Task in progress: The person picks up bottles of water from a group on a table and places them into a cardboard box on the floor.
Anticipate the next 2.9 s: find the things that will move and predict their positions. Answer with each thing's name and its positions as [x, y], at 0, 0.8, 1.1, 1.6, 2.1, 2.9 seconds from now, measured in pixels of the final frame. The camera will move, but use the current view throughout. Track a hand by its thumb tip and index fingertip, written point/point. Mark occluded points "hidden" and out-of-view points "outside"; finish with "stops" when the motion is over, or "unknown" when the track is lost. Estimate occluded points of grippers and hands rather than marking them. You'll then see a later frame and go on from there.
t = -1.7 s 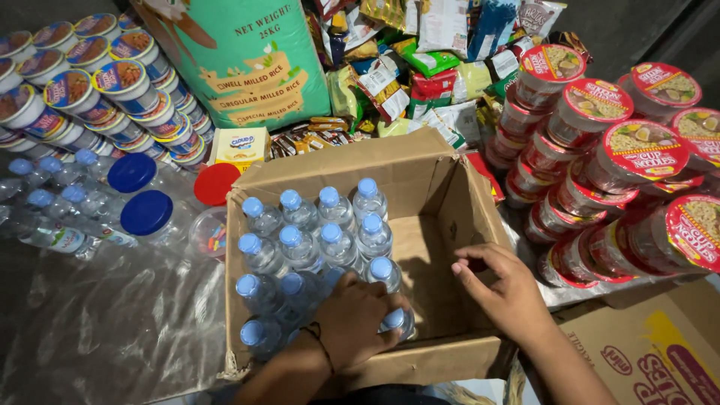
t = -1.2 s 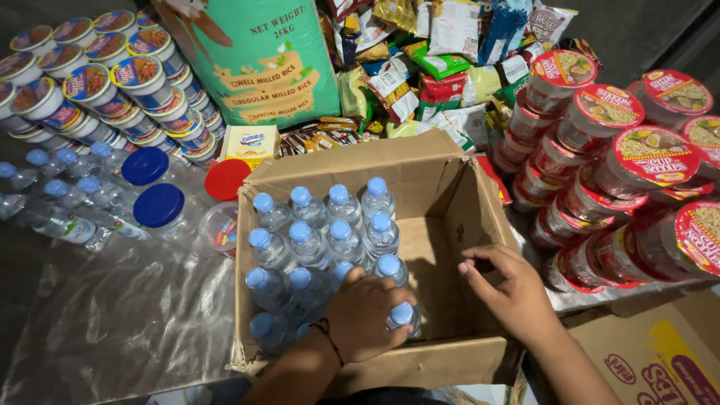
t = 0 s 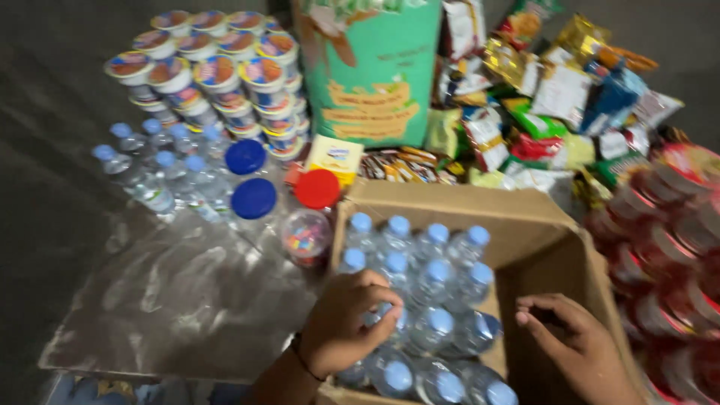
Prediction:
clear water bottle with blue cap: [184, 188] [189, 171] [207, 178] [210, 191] [187, 201] [157, 206]
clear water bottle with blue cap: [210, 190] [210, 190] [227, 182] [232, 188] [219, 186] [307, 174]
left hand: [398, 316]/[395, 303] [202, 186]/[181, 157] [217, 193]/[195, 157] [223, 201]/[205, 172] [201, 207]/[182, 189] [121, 211]/[152, 171]
right hand: [525, 323]/[524, 307] [225, 188]/[247, 162] [221, 202]/[247, 163] [228, 211]/[240, 174] [215, 207]/[234, 168] [309, 192]/[349, 133]

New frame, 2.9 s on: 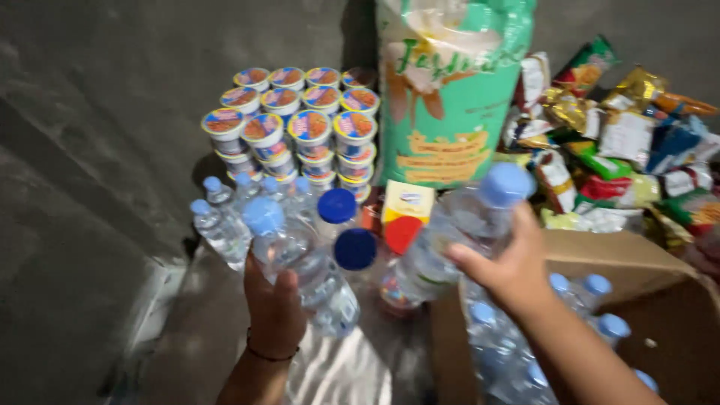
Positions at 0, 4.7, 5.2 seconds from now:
clear water bottle with blue cap: [302, 268] hidden [715, 329]
clear water bottle with blue cap: [459, 234] [596, 289] [596, 289]
right hand: [451, 249]/[478, 193] [609, 309]/[620, 286] outside

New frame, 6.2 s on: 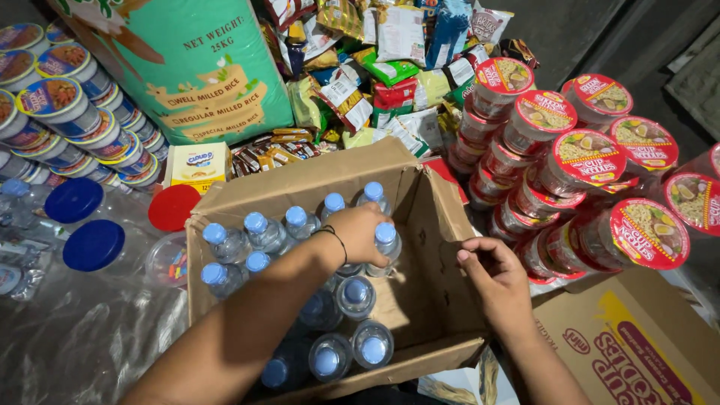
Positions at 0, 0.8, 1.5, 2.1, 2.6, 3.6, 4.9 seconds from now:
clear water bottle with blue cap: [384, 249] [383, 246] [382, 247] [386, 248] [375, 268] stops
clear water bottle with blue cap: [13, 278] [13, 278] [13, 278] [13, 278] [13, 278] outside outside
left hand: [384, 266]/[390, 228] [387, 261]/[381, 218] [392, 257]/[380, 219] [390, 255]/[376, 209] [253, 247]/[236, 226] outside outside
right hand: [463, 256]/[465, 247] [464, 258]/[465, 253] [462, 258]/[464, 255] [465, 259]/[463, 254] [397, 222]/[394, 216] outside [4, 290]/[9, 243]

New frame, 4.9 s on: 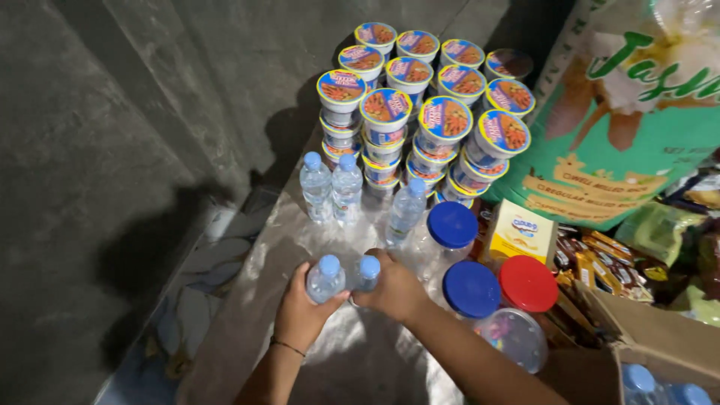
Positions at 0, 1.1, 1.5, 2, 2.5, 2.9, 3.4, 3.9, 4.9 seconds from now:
clear water bottle with blue cap: [325, 280] outside hidden outside outside outside outside outside outside
clear water bottle with blue cap: [366, 273] outside outside outside outside outside outside outside outside
left hand: [345, 295]/[311, 262] outside/[635, 327] outside outside outside outside outside outside outside
right hand: [355, 296]/[367, 254] outside outside outside outside outside outside outside outside

